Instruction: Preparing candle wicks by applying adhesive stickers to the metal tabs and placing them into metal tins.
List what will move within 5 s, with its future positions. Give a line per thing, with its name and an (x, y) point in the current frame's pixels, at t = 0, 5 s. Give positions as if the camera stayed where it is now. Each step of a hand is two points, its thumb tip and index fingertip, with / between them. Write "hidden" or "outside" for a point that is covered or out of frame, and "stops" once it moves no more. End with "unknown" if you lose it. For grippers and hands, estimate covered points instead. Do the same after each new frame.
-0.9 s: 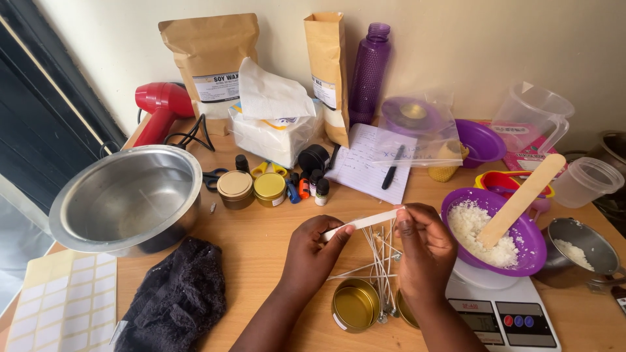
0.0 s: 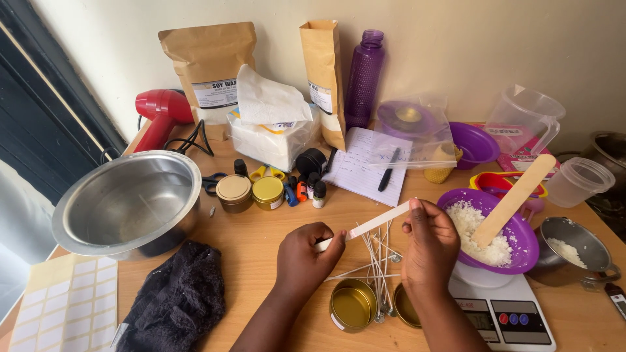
white adhesive sticker strip: (370, 224) (348, 316)
right hand: (416, 204)/(416, 201) (364, 296)/(358, 281)

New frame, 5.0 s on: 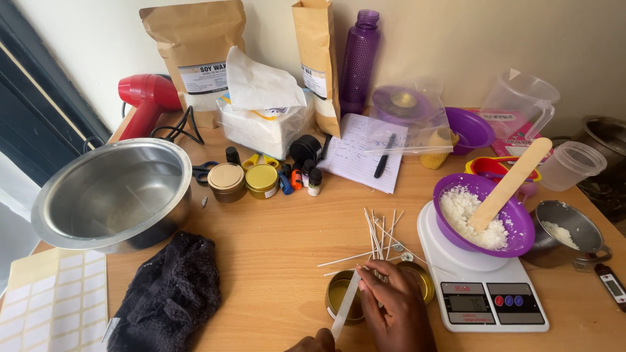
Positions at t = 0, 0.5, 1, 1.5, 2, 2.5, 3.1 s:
white adhesive sticker strip: (346, 303) (347, 301) (345, 300) (346, 297) (345, 288) (341, 275) (341, 271)
open gold metal tin: (349, 296) (349, 296) (349, 296) (349, 296) (344, 291) (341, 277) (342, 274)
right hand: (362, 283)/(356, 268) (370, 282)/(364, 264) (344, 311)/(349, 291) (339, 322)/(343, 307) (344, 322)/(352, 303) (347, 304)/(343, 297) (349, 300)/(350, 295)

